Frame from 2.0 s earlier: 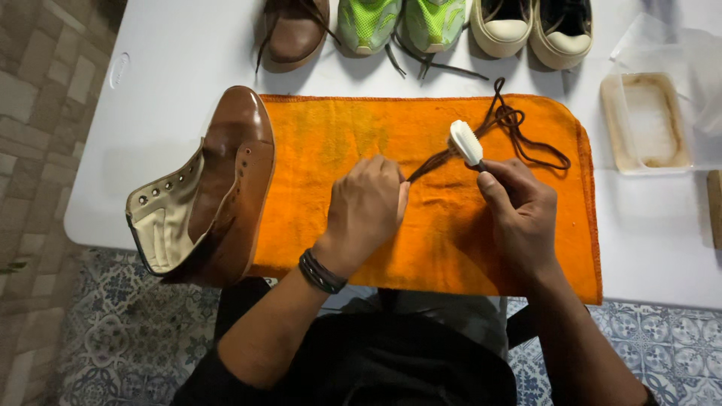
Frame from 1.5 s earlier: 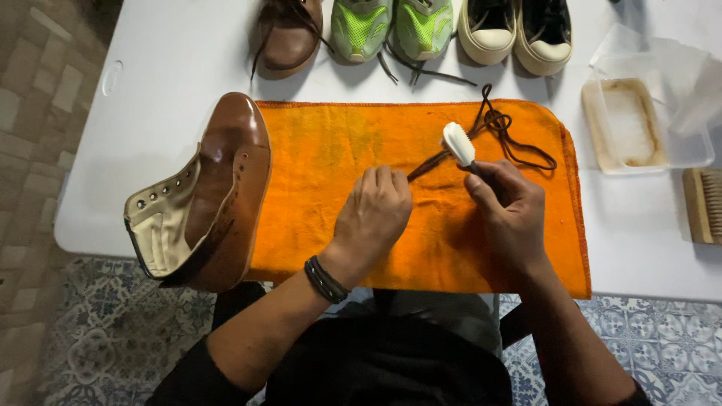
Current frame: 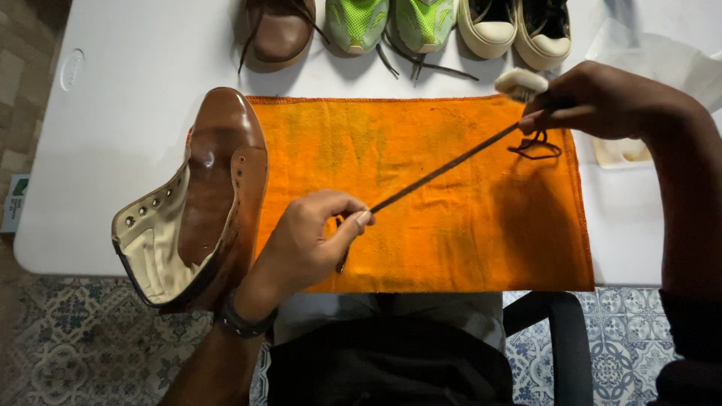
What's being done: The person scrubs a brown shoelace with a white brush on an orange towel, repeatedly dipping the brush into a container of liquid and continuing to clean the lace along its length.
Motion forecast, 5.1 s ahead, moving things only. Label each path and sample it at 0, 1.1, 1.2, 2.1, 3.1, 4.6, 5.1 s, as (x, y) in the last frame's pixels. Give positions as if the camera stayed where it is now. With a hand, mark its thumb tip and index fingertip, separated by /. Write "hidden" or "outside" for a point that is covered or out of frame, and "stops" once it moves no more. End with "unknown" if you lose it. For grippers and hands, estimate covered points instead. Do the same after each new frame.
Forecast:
white brush with dark handle: (528, 86) (677, 95) (652, 96) (626, 93) (659, 72) (398, 198) (406, 193)
left hand: (366, 216)/(371, 221) (379, 201)/(369, 210) (378, 200)/(369, 209) (368, 204)/(360, 209) (371, 200)/(364, 207) (375, 208)/(365, 215) (374, 205)/(365, 218)
right hand: (530, 126)/(533, 131) (702, 114)/(691, 104) (670, 121)/(664, 107) (630, 114)/(631, 101) (660, 100)/(660, 89) (424, 239)/(414, 199) (435, 236)/(424, 195)

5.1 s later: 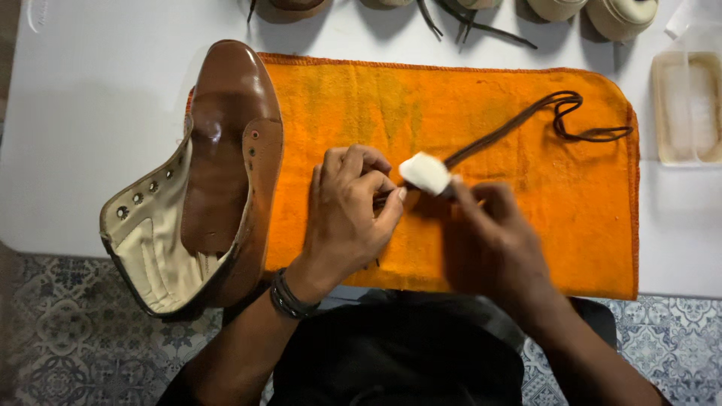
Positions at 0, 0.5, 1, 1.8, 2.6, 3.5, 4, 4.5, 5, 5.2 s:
white brush with dark handle: (431, 177) (477, 142) (454, 155) (423, 181) (423, 185) (463, 152) (440, 167) (430, 179) (460, 149) (415, 187)
right hand: (459, 226)/(453, 182) (498, 192)/(504, 148) (486, 207)/(481, 168) (464, 224)/(450, 185) (451, 236)/(447, 188) (489, 204)/(487, 156) (479, 203)/(475, 162) (457, 222)/(451, 180) (482, 200)/(481, 149) (442, 242)/(438, 195)

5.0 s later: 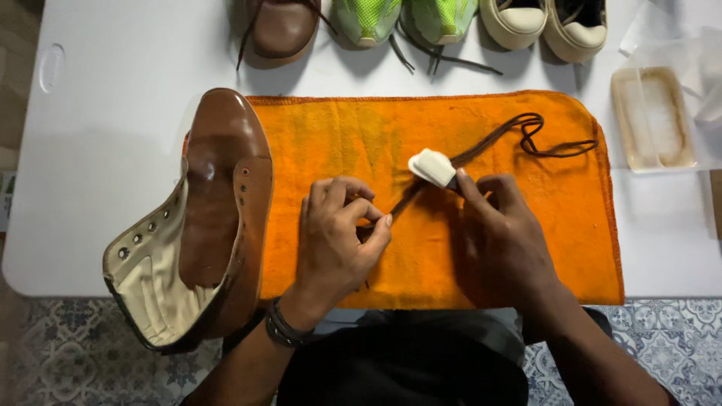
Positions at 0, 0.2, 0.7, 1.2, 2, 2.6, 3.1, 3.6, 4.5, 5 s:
white brush with dark handle: (438, 171) (400, 210) (437, 176) (419, 192) (405, 196) (438, 175) (432, 179) (400, 208) (436, 177) (396, 212)
right hand: (464, 218)/(457, 170) (431, 261)/(422, 216) (463, 219)/(456, 176) (455, 239)/(440, 198) (445, 246)/(429, 203) (465, 223)/(459, 175) (469, 232)/(457, 186) (428, 253)/(418, 209) (466, 227)/(457, 178) (434, 267)/(417, 218)

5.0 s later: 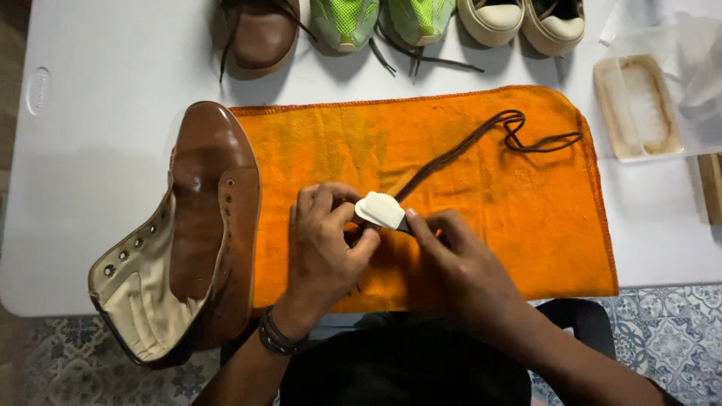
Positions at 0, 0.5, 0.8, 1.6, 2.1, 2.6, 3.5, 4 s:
white brush with dark handle: (386, 213) (411, 190) (398, 198) (402, 199) (421, 176) (385, 211) (433, 167) (384, 209)
right hand: (427, 266)/(407, 218) (435, 238)/(433, 196) (432, 246)/(422, 199) (428, 249)/(425, 204) (451, 237)/(443, 179) (417, 259)/(407, 216) (460, 216)/(455, 170) (420, 263)/(405, 215)

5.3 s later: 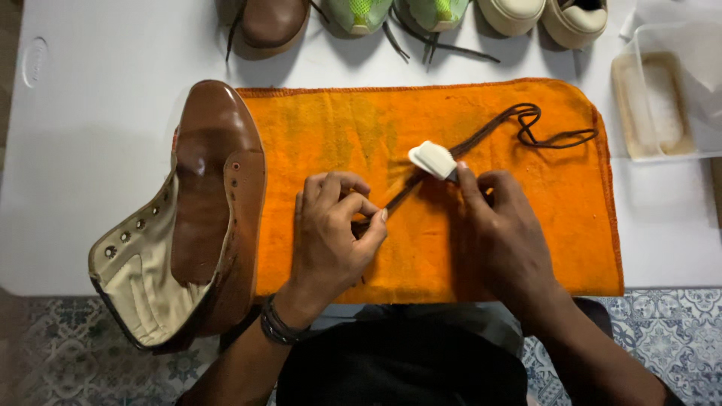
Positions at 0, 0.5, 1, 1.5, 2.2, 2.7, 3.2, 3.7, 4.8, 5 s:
white brush with dark handle: (438, 164) (396, 197) (412, 183) (443, 161) (520, 184) (446, 182) (490, 165) (471, 180) (479, 85) (545, 74)
brown shoelace: (475, 138) (474, 138) (474, 137) (473, 141) (467, 148) (470, 167) (457, 195) (453, 202) (450, 142) (461, 138)
left hand: (379, 214)/(370, 226) (378, 216)/(369, 216) (378, 214)/(369, 225) (379, 215)/(370, 226) (386, 218)/(378, 221) (385, 220)/(383, 222) (377, 205)/(360, 162) (445, 205)/(438, 223) (381, 196)/(367, 207) (376, 201)/(365, 209)
right hand: (458, 210)/(460, 164) (425, 252)/(420, 202) (439, 235)/(435, 190) (471, 206)/(461, 165) (463, 199)/(470, 181) (455, 212)/(462, 217) (479, 198)/(478, 194) (467, 201)/(482, 209) (487, 119)/(498, 104) (568, 104)/(555, 98)

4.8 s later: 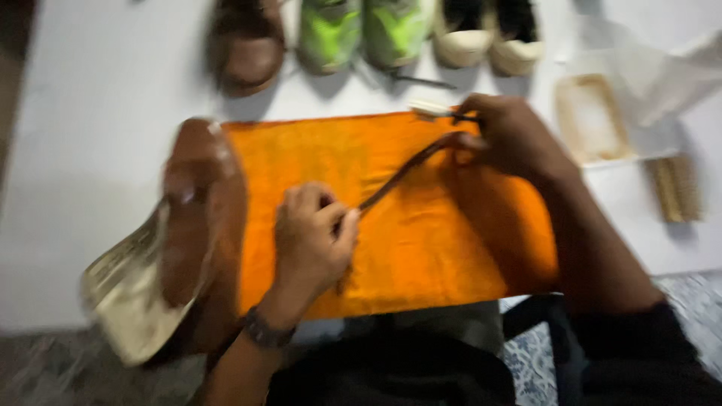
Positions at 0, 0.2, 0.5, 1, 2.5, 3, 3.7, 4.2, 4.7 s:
white brush with dark handle: (438, 111) (489, 99) (613, 78) (592, 93) (483, 198) (391, 200) (386, 197) (404, 171) (375, 208)
right hand: (448, 140)/(456, 126) (511, 123)/(500, 118) (628, 101)/(626, 85) (600, 116)/(600, 102) (520, 213)/(504, 196) (423, 245)/(409, 202) (409, 239)/(402, 193) (436, 217)/(424, 174) (416, 261)/(389, 210)

